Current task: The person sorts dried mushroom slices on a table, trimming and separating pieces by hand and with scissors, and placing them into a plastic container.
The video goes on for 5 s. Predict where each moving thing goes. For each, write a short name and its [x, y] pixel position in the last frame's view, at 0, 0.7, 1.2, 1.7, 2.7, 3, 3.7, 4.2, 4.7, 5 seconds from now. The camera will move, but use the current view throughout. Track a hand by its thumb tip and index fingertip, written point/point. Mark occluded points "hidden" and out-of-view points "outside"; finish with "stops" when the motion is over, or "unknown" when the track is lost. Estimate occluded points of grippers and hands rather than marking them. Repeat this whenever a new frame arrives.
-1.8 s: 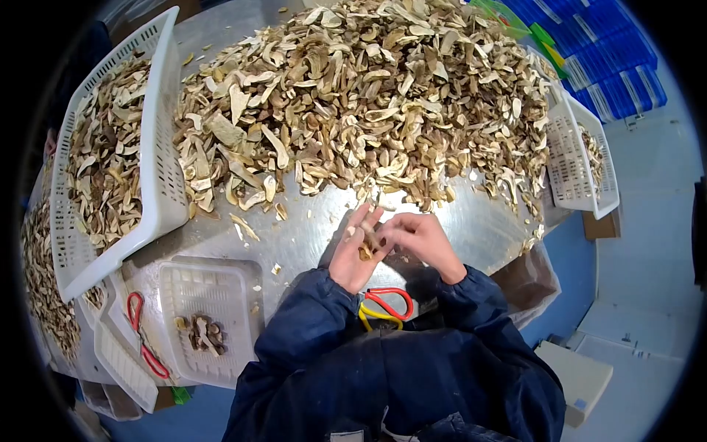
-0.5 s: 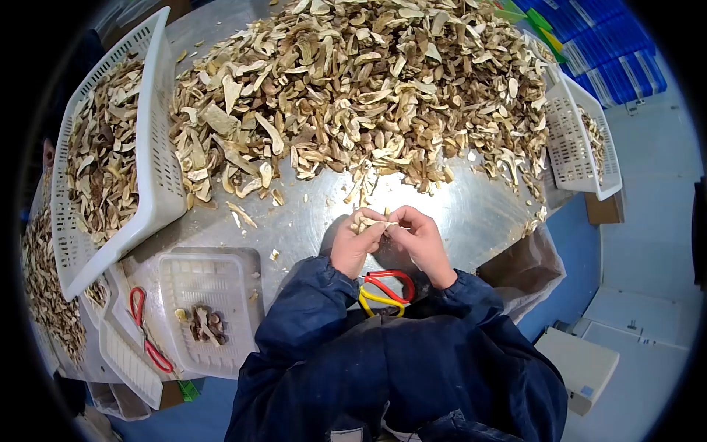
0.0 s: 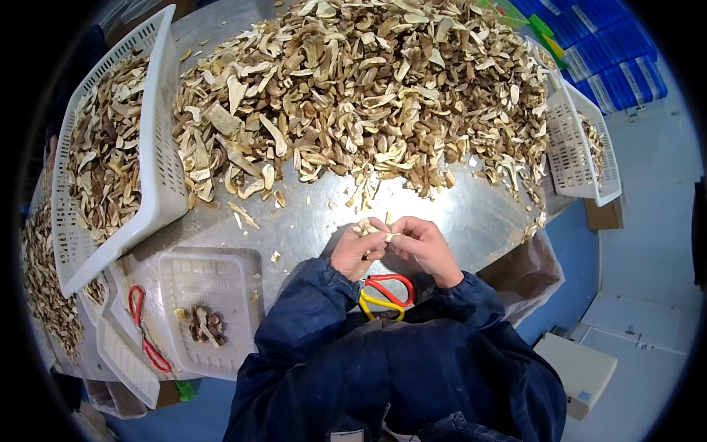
handful of dried mushroom pieces: [363, 232] [376, 246] [378, 248] [373, 244] [371, 239] [370, 245] [364, 242] [360, 234] [368, 235] [368, 240]
curved pale mushroom slice: hidden hidden hidden [421, 194] [366, 215] [368, 218] [366, 220] [362, 226] [371, 229] hidden
left hand: [383, 234]/[383, 230] [394, 246]/[397, 247] [383, 229]/[391, 218] [371, 223]/[378, 213] [358, 217]/[365, 201] [366, 221]/[370, 205] [361, 218]/[365, 206] [353, 215]/[359, 209] [360, 218]/[367, 210] [363, 218]/[371, 208]
right hand: [392, 238]/[392, 238] [385, 206]/[383, 195] [427, 184]/[427, 182] [429, 190]/[426, 198] [389, 217]/[394, 217] [387, 224]/[387, 228] [406, 211]/[407, 220] [424, 202]/[425, 201] [429, 201]/[434, 197] [437, 192]/[440, 186]

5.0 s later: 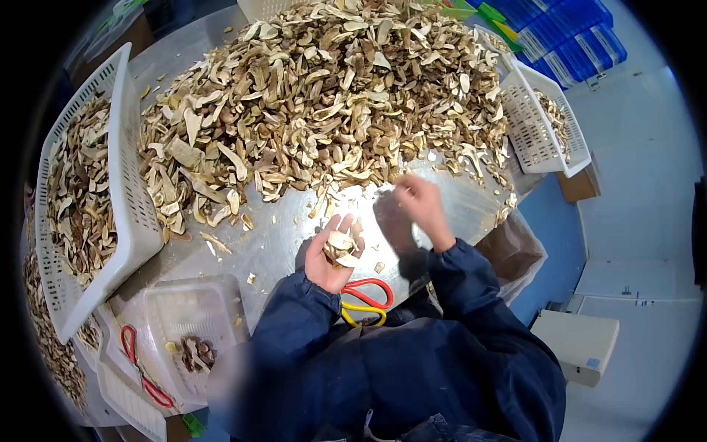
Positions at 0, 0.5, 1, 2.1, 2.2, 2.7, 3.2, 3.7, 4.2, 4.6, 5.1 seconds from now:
handful of dried mushroom pieces: [340, 250] [347, 247] [348, 245] [351, 245] [355, 246] [350, 268] [189, 335] stops
long pale mushroom slice: hidden hidden hidden [417, 189] [413, 194] [379, 232] [381, 228] [377, 256] [366, 255] [364, 256] [348, 272]
left hand: [327, 228]/[334, 217] [332, 227]/[344, 212] [331, 228]/[344, 215] [346, 236]/[350, 216] [351, 238]/[356, 220] [341, 258]/[350, 244] [237, 311]/[203, 287] [374, 261]/[370, 262] [368, 258]/[369, 263] [365, 258]/[366, 258] [342, 242]/[356, 236]
right hand: [397, 191]/[399, 185] [400, 184]/[398, 178] [384, 188]/[386, 188] [413, 189]/[403, 178] [396, 206]/[389, 196] [379, 228]/[379, 225] [371, 228]/[369, 226] [388, 259]/[383, 257] [383, 240]/[381, 243] [371, 253]/[370, 255] [384, 258]/[379, 249]

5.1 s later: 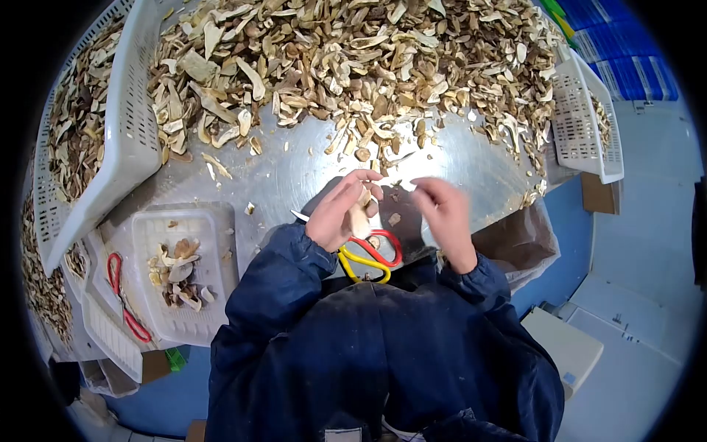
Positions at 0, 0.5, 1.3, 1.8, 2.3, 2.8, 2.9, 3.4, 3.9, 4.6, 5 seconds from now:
long pale mushroom slice: [360, 218] [321, 202] [329, 209] [328, 208] [331, 205] [335, 212] [337, 213] [338, 214] [338, 214] hidden hidden
small bunch of brown and cream mushroom slices: hidden hidden hidden hidden hidden hidden hidden hidden [400, 138] [365, 185] [357, 183]
left hand: [360, 182]/[378, 179] [317, 165]/[335, 153] [321, 163]/[336, 174] [327, 167]/[333, 169] [333, 166]/[342, 159] [341, 172]/[350, 172] [340, 173]/[350, 171] [343, 175]/[352, 176] [344, 174]/[357, 169] [358, 183]/[360, 176] [364, 188]/[367, 181]
right hand: [405, 210]/[400, 199] [379, 249]/[375, 239] [362, 181]/[358, 166] [435, 165]/[435, 158] [384, 156]/[392, 149] [430, 120]/[425, 121] [444, 123]/[438, 121] [401, 136]/[403, 134] [408, 130]/[407, 131] [370, 195]/[373, 184] [378, 196]/[378, 200]

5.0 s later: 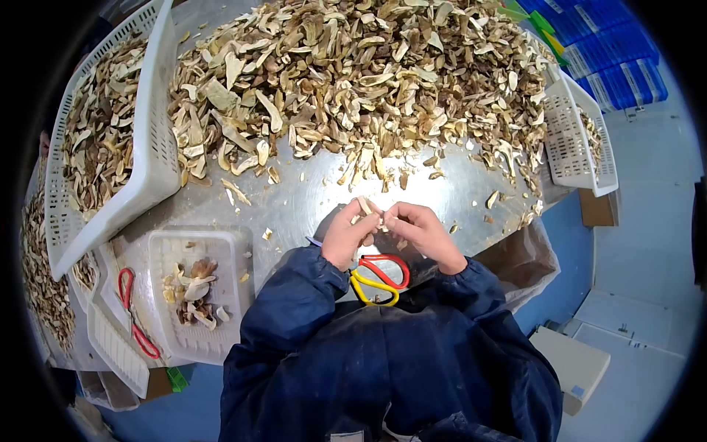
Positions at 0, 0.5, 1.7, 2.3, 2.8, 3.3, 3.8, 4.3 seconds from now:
long pale mushroom slice: hidden [342, 238] hidden [319, 231] stops
small bunch of brown and cream mushroom slices: [369, 211] [345, 205] [343, 206] [314, 208] [310, 208] [327, 211] [337, 204] [319, 213]
left hand: [375, 215]/[377, 209] [350, 206]/[354, 176] [353, 201]/[354, 195] [306, 188]/[313, 184] [294, 188]/[302, 193] [322, 191]/[325, 185] [353, 202]/[351, 200] [314, 191]/[317, 189]
right hand: [388, 222]/[387, 226] [386, 149]/[395, 139] [367, 201]/[371, 207] [409, 191]/[413, 187] [362, 209]/[368, 208] [353, 175]/[362, 173] [363, 206]/[365, 213] [381, 187]/[383, 186]

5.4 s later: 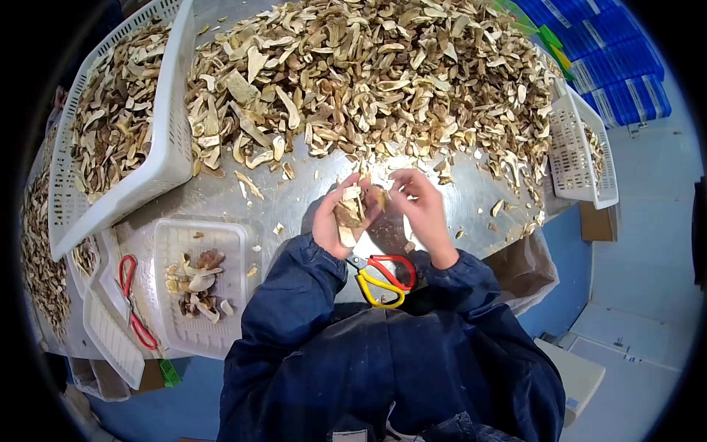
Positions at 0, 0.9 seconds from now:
small bunch of brown and cream mushroom slices: [350, 207] [360, 222]
left hand: [344, 190]/[355, 175] [364, 199]/[368, 192]
right hand: [399, 185]/[399, 175] [376, 213]/[381, 201]

